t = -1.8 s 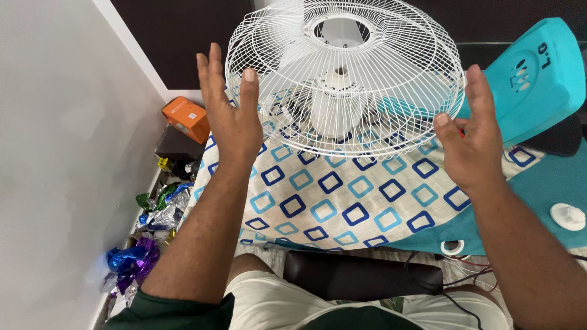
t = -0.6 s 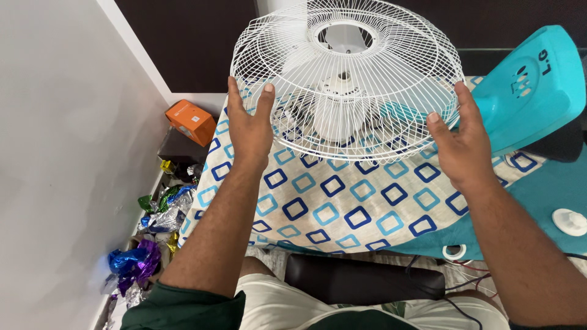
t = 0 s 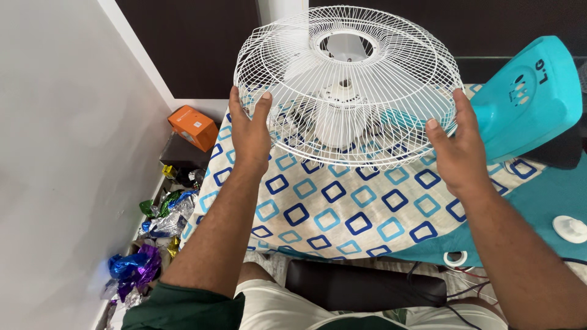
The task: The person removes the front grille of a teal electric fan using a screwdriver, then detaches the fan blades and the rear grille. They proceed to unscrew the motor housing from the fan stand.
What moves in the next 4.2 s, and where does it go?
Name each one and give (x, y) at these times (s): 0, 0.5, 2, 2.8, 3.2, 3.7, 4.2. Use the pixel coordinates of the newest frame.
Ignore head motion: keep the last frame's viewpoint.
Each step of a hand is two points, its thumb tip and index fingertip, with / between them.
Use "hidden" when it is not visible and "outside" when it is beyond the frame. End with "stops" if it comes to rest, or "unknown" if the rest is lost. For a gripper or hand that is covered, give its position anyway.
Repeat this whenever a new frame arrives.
yellow-handled screwdriver: hidden hidden (449, 175) (455, 184) (486, 169) (457, 169) (432, 159)
left hand: (267, 96)/(235, 91) (269, 96)/(240, 89) (271, 98)/(240, 84) (231, 140)/(232, 144) (231, 137)/(227, 138) (289, 122)/(275, 113) (286, 113)/(267, 91)
right hand: (430, 121)/(455, 93) (424, 130)/(461, 93) (470, 129)/(471, 114) (456, 193)/(463, 187) (491, 162)/(478, 167) (451, 173)/(446, 158) (454, 151)/(433, 155)

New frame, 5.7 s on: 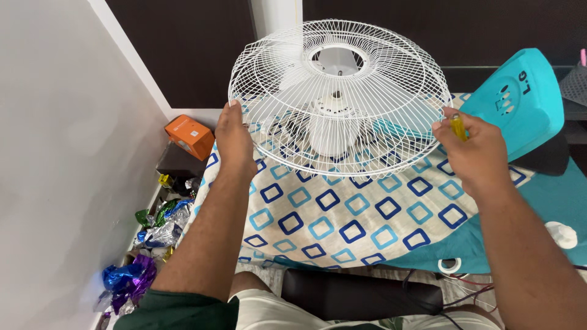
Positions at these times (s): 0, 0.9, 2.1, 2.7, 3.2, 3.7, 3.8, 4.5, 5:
white wire front grille: (338, 95) (342, 90) (331, 38) (28, 67) (112, 94) (148, 149) (152, 145) (187, 149) (232, 151)
yellow-handled screwdriver: (458, 128) (468, 129) (498, 126) (473, 123) (427, 164) (443, 152) (447, 152) (450, 154) (448, 165)
left hand: (234, 105)/(235, 102) (242, 96)/(235, 93) (163, 62)/(130, 62) outside (131, 176)/(113, 202) (194, 193)/(185, 196) (199, 192)/(191, 194) (227, 196)/(227, 197) (272, 204)/(269, 205)
right hand: (435, 124)/(439, 113) (429, 141)/(447, 111) (439, 119)/(479, 85) (434, 107)/(452, 98) (421, 134)/(417, 142) (419, 150)/(411, 137) (421, 150)/(416, 138) (424, 154)/(417, 140) (433, 156)/(421, 148)

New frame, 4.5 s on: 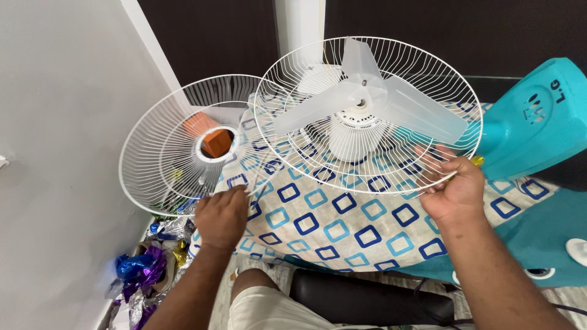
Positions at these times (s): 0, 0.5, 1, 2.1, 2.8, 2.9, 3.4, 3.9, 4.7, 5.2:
white wire front grille: (206, 145) (249, 149) (245, 151) (252, 147) (261, 148) stops
yellow-handled screwdriver: (474, 163) (471, 174) (474, 170) (509, 174) (525, 178) (542, 183) (520, 182) (518, 163) (415, 106) (425, 89)
translucent three-blade fan propeller: (365, 92) (365, 92) (365, 92) (365, 92) (365, 92) (365, 92) (416, 106) (413, 106) (394, 109) (393, 98)
teal fan with white motor and rear grille: (357, 129) (365, 127) (359, 131) (376, 143) (385, 145) stops
left hand: (243, 194)/(242, 194) (287, 204)/(284, 205) (291, 205)/(279, 194) (310, 201)/(298, 188) (318, 142)/(307, 122) (340, 141)/(330, 105) (347, 140)/(333, 107) (357, 144)/(332, 108) (350, 131)/(327, 106) (281, 128)/(274, 97)
right hand: (446, 161)/(438, 147) (455, 165)/(443, 155) (447, 172)/(438, 155) (480, 176)/(463, 159) (487, 170)/(499, 167) (496, 173)/(534, 162) (491, 173)/(518, 159) (481, 164)/(508, 145) (402, 137)/(402, 81) (408, 125)/(395, 81)

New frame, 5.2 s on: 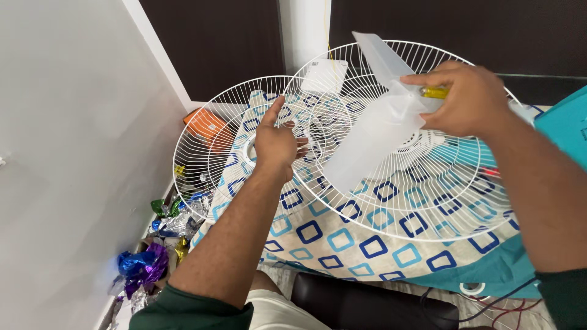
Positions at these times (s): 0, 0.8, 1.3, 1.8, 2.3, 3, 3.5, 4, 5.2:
yellow-handled screwdriver: (436, 93) (435, 129) (428, 131) (481, 129) (504, 146) (584, 165) (430, 202) (358, 123) (398, 106)
translucent three-blade fan propeller: (405, 104) (402, 119) (393, 114) (202, 96) (235, 146) (260, 152) stops
left hand: (286, 131)/(279, 99) (317, 128)/(304, 112) (323, 149)/(323, 148) (197, 152)/(208, 158) (240, 175)/(224, 169) (269, 174)/(258, 167) (396, 229)/(392, 180) (352, 143)/(337, 160) (381, 157)/(370, 124)
right hand: (417, 130)/(405, 84) (419, 151)/(407, 93) (402, 147)/(426, 70) (451, 115)/(497, 87) (474, 132)/(511, 117) outside (406, 201)/(411, 198) (432, 169)/(444, 156) (387, 165)/(408, 128)

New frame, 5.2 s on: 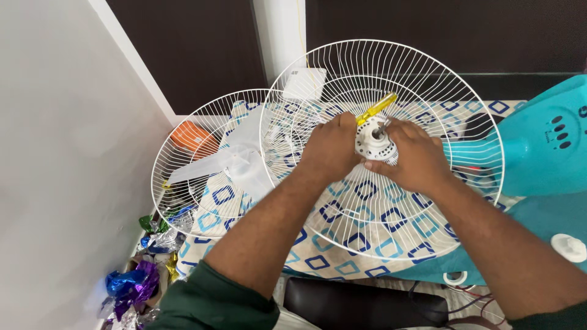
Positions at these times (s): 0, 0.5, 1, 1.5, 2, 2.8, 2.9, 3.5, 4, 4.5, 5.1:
yellow-handled screwdriver: (374, 110) (393, 162) (393, 170) (267, 130) (239, 150) (248, 135) (247, 136) (249, 136) (247, 138) stops
teal fan with white motor and rear grille: (373, 148) (382, 165) (384, 170) (370, 170) stops
white plastic locking nut: (376, 137) (376, 137) (376, 137) (388, 184) (385, 179) stops
left hand: (361, 160)/(349, 129) (371, 184)/(365, 157) (365, 171)/(364, 152) (298, 152)/(262, 140) (272, 162)/(271, 163) (275, 144)/(278, 156) (275, 144)/(277, 157) (276, 145)/(278, 158) (274, 146)/(276, 157) stops
right hand: (368, 168)/(386, 131) (371, 195)/(394, 152) (372, 189)/(396, 160) (366, 183)/(392, 163) (369, 178)/(394, 159) (389, 187)/(385, 163) (388, 188)/(391, 155) (377, 175)/(397, 160) (376, 179)/(401, 155) (377, 177)/(392, 160) (374, 183)/(395, 158)

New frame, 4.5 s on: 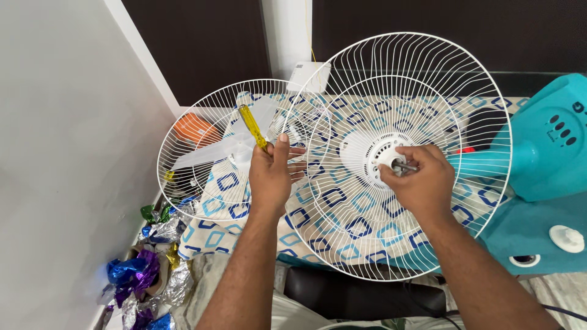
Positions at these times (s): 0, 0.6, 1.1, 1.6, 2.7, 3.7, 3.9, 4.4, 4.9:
yellow-handled screwdriver: (254, 128) (252, 129) (253, 149) (261, 206) (256, 204) stops
left hand: (282, 136)/(283, 148) (283, 136)/(281, 149) (288, 156)/(280, 166) (286, 204)/(294, 199) (283, 199)/(292, 199) (285, 200)/(291, 203) stops
right hand: (382, 168)/(397, 152) (379, 174)/(401, 149) (381, 171)/(397, 151) (381, 174)/(398, 149) (392, 177)/(395, 150) (390, 169)/(413, 143) (385, 162)/(404, 151) (383, 162)/(406, 153) (388, 169)/(411, 145)

